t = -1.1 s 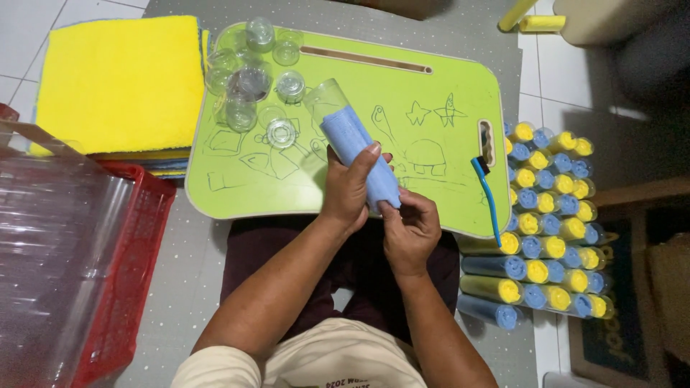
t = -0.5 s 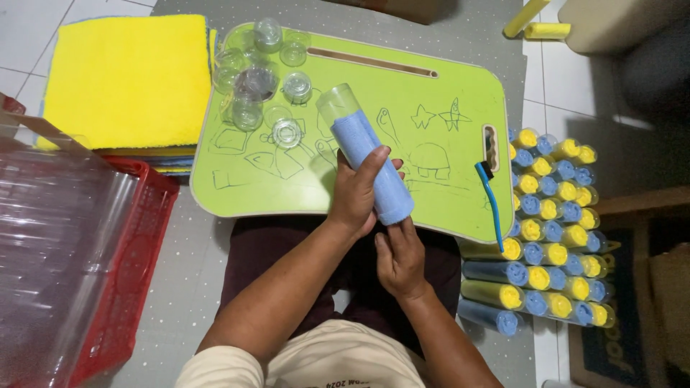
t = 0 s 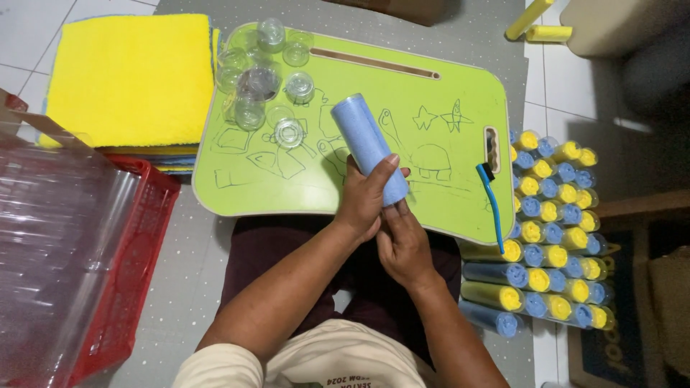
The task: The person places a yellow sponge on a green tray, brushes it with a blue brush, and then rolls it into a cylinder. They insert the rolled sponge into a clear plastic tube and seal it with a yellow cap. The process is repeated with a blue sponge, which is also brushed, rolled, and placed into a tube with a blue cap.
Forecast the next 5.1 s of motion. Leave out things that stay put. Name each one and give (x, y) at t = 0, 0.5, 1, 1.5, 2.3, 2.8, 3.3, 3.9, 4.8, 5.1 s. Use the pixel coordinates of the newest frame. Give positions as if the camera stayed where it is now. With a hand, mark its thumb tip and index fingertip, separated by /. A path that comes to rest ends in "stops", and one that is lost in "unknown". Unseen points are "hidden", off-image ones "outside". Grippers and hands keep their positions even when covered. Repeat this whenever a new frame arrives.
clear plastic tube: (369, 149) (391, 165) (392, 147) (390, 145) (390, 145) (390, 145) (394, 140) (401, 140) (405, 140) (415, 140)
rolled blue sponge: (369, 150) (391, 164) (395, 144) (392, 142) (392, 142) (392, 142) (400, 131) (407, 131) (410, 131) (417, 134)
clear plastic cap: (288, 131) (288, 131) (290, 134) (296, 154) (299, 161) (441, 110) (402, 124) (408, 122) (410, 125) (421, 131)
small stack of clear caps: (288, 133) (288, 133) (291, 136) (295, 157) (292, 169) (293, 163) stops
left hand: (398, 153)/(376, 150) (373, 137)/(408, 163) (301, 155)/(295, 143) (309, 150)/(304, 151) (288, 155)/(289, 156) (281, 143)/(281, 141) (385, 134)/(387, 107) (399, 137)/(396, 113) (405, 139)/(401, 112) (411, 144)/(408, 116)
right hand: (382, 221)/(376, 198) (391, 202)/(420, 169) (392, 144)/(417, 98) (386, 178)/(407, 155) (303, 177)/(321, 136) (436, 128)/(457, 83) (405, 137)/(408, 98) (406, 145)/(404, 108) (401, 152)/(424, 101) (405, 152)/(432, 104)

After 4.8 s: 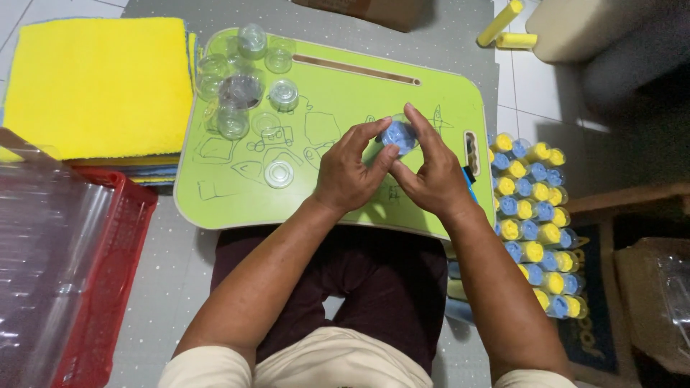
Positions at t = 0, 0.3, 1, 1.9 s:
clear plastic tube: (392, 149) (402, 149) (556, 307) (554, 336)
rolled blue sponge: (397, 140) (404, 143) (560, 306) (558, 335)
clear plastic cap: (399, 136) (405, 140) (569, 307) (564, 335)
left hand: (393, 148)/(388, 122) (399, 153)/(395, 126) (554, 318)/(562, 290) (555, 346)/(564, 333)
right hand: (388, 160)/(410, 111) (393, 160)/(418, 114) (535, 312)/(590, 289) (545, 335)/(583, 332)

